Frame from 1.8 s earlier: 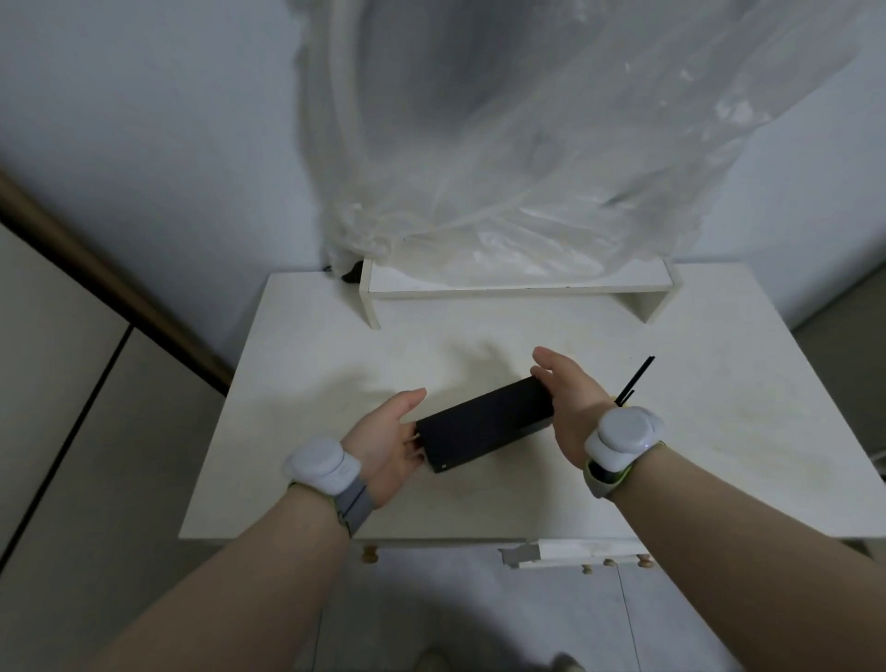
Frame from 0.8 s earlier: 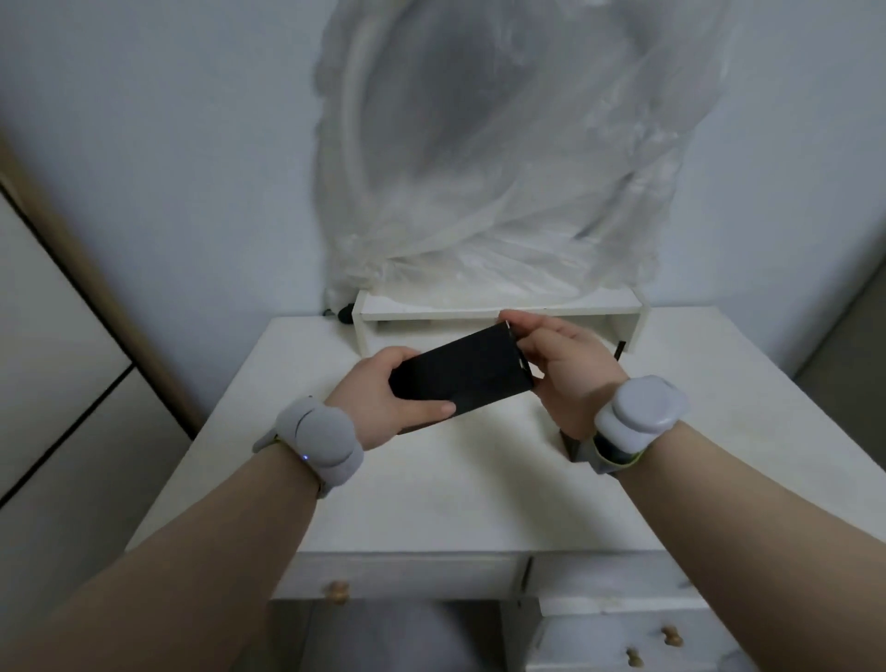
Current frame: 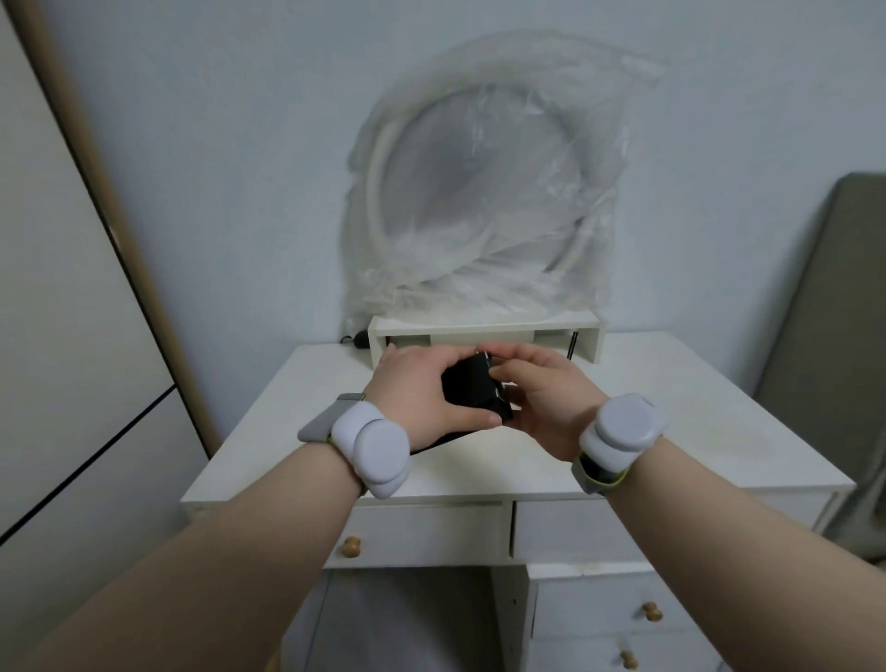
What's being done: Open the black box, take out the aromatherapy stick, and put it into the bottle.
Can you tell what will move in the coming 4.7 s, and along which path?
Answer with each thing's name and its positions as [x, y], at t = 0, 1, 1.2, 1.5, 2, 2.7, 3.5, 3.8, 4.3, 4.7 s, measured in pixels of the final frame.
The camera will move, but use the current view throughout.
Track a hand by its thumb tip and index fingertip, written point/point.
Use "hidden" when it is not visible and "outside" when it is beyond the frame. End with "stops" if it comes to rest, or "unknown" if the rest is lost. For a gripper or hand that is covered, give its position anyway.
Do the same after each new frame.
long black cardboard box: [450, 399] [458, 398] [456, 396] [449, 396] [438, 393] [452, 386] [421, 296] [434, 342] [430, 347] [423, 353]
left hand: [508, 421]/[491, 356] [508, 428]/[503, 384] [506, 427]/[503, 380] [500, 424]/[497, 379] [482, 403]/[463, 329] [491, 401]/[482, 315] [485, 328]/[496, 249] [484, 385]/[523, 330] [470, 374]/[509, 339] [461, 384]/[498, 339]
right hand: [492, 374]/[469, 352] [508, 385]/[493, 374] [509, 380]/[488, 370] [507, 376]/[474, 376] [531, 363]/[519, 333] [491, 358]/[477, 367] [568, 318]/[522, 316] [562, 373]/[504, 376] [544, 366]/[479, 367] [532, 351]/[484, 374]

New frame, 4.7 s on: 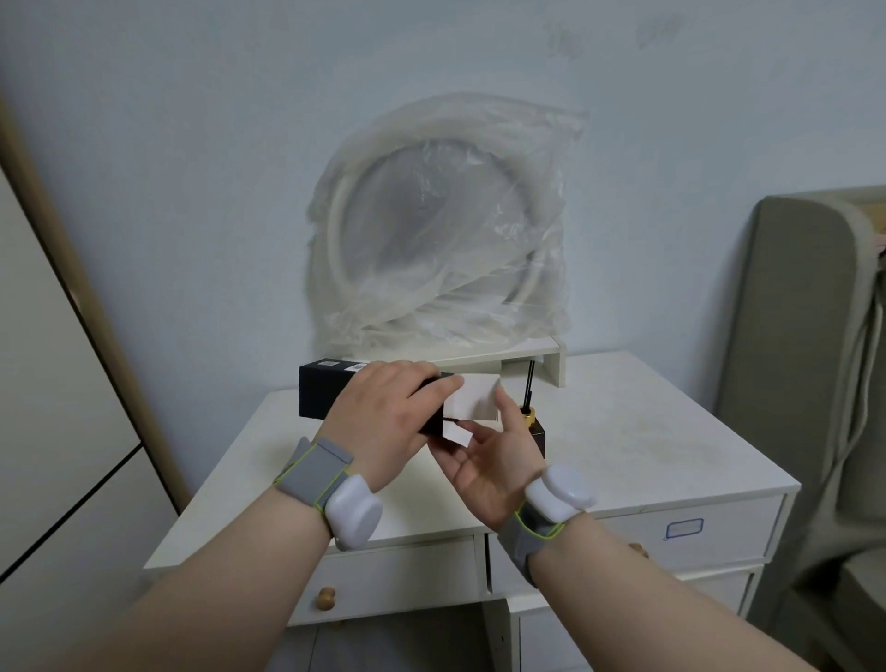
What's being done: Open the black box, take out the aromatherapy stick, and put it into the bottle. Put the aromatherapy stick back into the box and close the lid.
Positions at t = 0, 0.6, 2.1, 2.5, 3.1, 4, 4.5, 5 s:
long black cardboard box: [377, 396] [378, 404] [454, 403] [447, 413] [424, 423] [393, 448] [384, 460] [389, 464]
thin black aromatherapy stick: hidden hidden [566, 388] [553, 391] [528, 380] hidden hidden hidden
left hand: [420, 422]/[451, 376] [427, 432]/[455, 383] [477, 359]/[436, 331] [471, 373]/[431, 343] [448, 380]/[396, 338] [433, 415]/[397, 354] [421, 418]/[392, 385] [437, 420]/[393, 348]
right hand: [485, 385]/[442, 410] [447, 427]/[444, 430] [602, 380]/[600, 387] [583, 376]/[585, 381] [527, 330]/[536, 324] [418, 393]/[422, 380] [416, 384]/[412, 363] [406, 387]/[409, 381]

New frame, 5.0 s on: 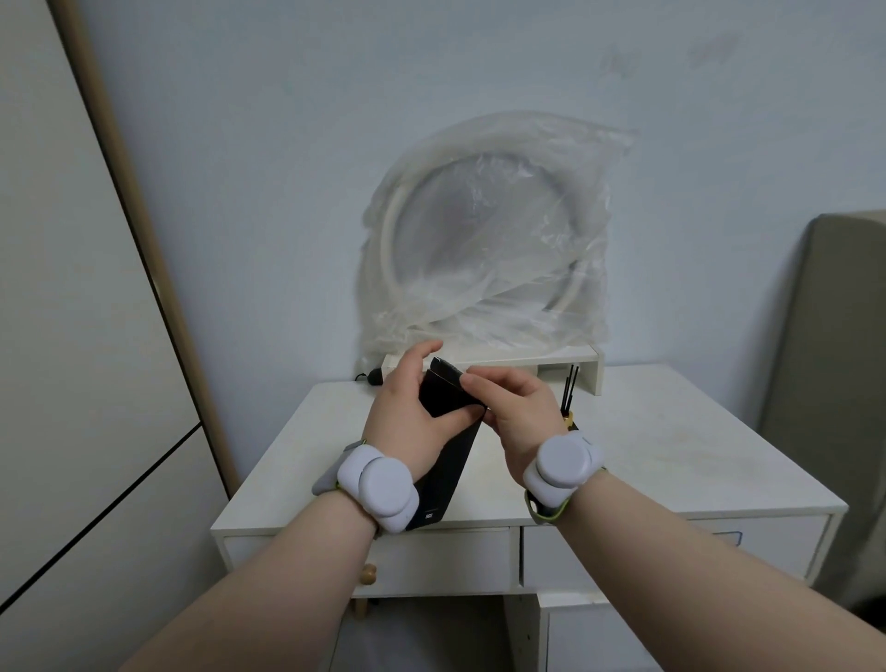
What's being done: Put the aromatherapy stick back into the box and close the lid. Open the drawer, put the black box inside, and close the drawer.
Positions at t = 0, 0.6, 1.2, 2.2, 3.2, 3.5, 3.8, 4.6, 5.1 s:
long black cardboard box: [443, 446] [438, 456] [421, 420] [394, 503] [411, 496] [398, 519] [397, 532] [360, 534] [372, 570]
white drawer with wooden knob: [385, 563] [385, 563] [385, 563] [385, 563] [368, 588] [351, 631] [348, 666] stops
left hand: [488, 409]/[450, 342] [481, 430]/[461, 387] [352, 410]/[366, 420] [328, 549]/[360, 560] [316, 581]/[363, 594] [290, 627]/[345, 640] [281, 661]/[341, 671] [218, 495]/[276, 520] [274, 496]/[321, 552]
right hand: [460, 378]/[464, 372] [450, 403]/[461, 407] [477, 399]/[471, 406] [459, 482]/[452, 486] [477, 474]/[470, 481] [469, 490]/[464, 499] [472, 498]/[464, 508] [433, 496]/[427, 501] [443, 521]/[433, 546]

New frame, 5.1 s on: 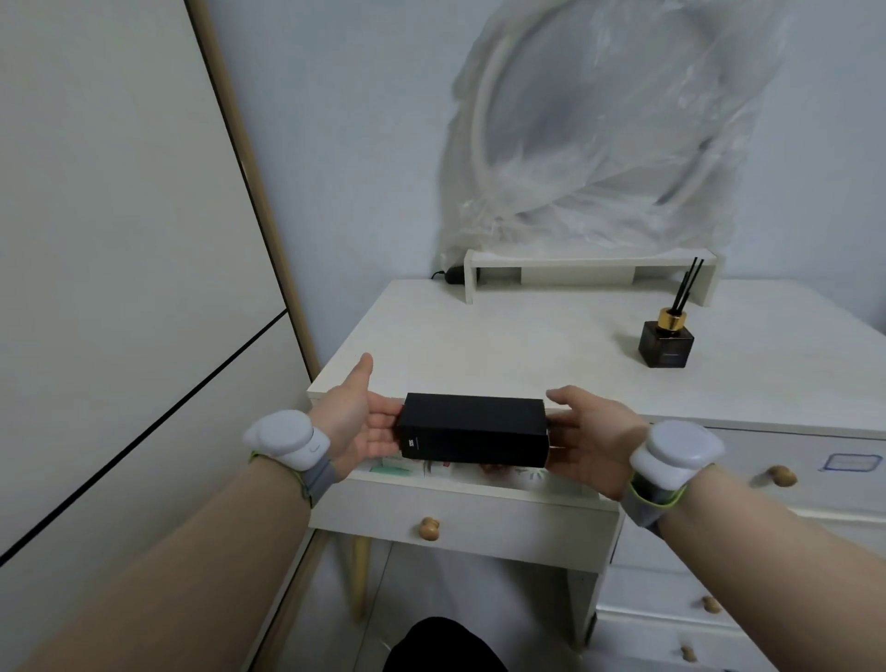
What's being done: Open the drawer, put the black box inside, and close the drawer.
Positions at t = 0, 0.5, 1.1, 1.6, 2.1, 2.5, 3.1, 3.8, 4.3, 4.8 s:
long black cardboard box: [472, 430] [472, 454] [470, 469] [470, 469] [470, 469] [470, 469] [470, 469] [470, 469] hidden hidden
white drawer with wooden knob: [438, 520] [438, 520] [438, 520] [438, 520] [438, 520] [438, 514] [442, 502] [453, 446] [453, 436] [548, 446]
left hand: [372, 358]/[412, 418] [387, 368]/[409, 443] [398, 372]/[410, 453] [387, 329]/[414, 387] [460, 472]/[449, 391] [455, 487]/[449, 422] [464, 471]/[457, 403] [471, 420]/[466, 361] [473, 403]/[467, 347] [513, 388]/[510, 331]
right hand: [540, 400]/[525, 424] [551, 398]/[522, 460] [554, 397]/[535, 466] [560, 344]/[534, 390] [498, 492]/[513, 426] [513, 548]/[513, 475] [519, 516]/[523, 446] [518, 465]/[518, 396] [515, 448]/[517, 383] [501, 391]/[511, 325]

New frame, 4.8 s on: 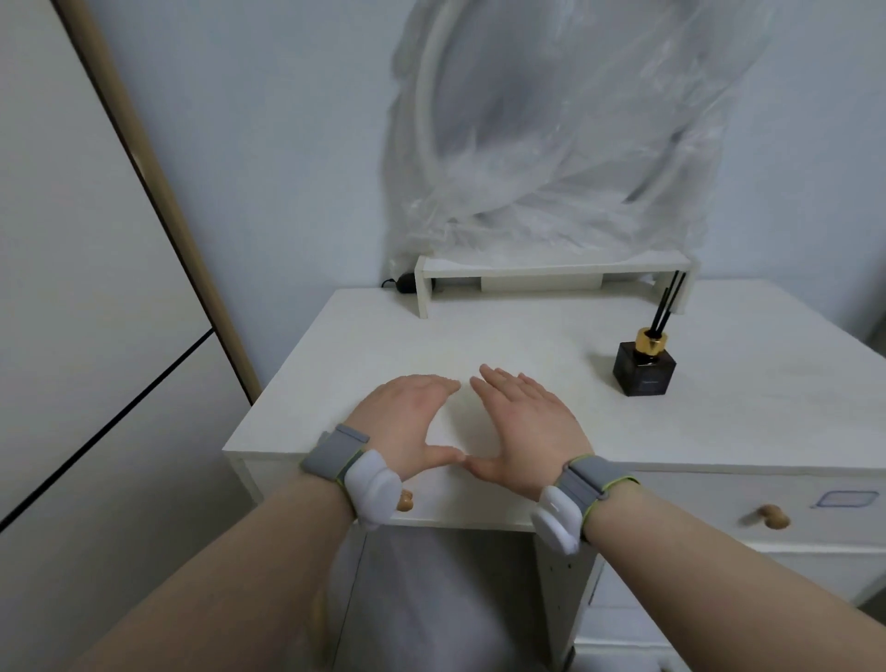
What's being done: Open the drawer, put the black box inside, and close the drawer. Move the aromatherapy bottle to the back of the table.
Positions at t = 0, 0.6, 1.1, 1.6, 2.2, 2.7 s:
dark aromatherapy bottle with gold collar: [644, 367] [644, 367] [642, 370] [656, 346] [669, 300] [657, 309]
left hand: [470, 444]/[465, 370] [634, 355]/[603, 317] [640, 384]/[637, 353] [654, 362]/[645, 334] [665, 308]/[671, 284] [649, 316]/[646, 295]
right hand: [456, 448]/[466, 363] [682, 336]/[689, 322] [654, 392]/[653, 354] [670, 363]/[652, 337] [681, 309]/[669, 297] [669, 318]/[660, 310]

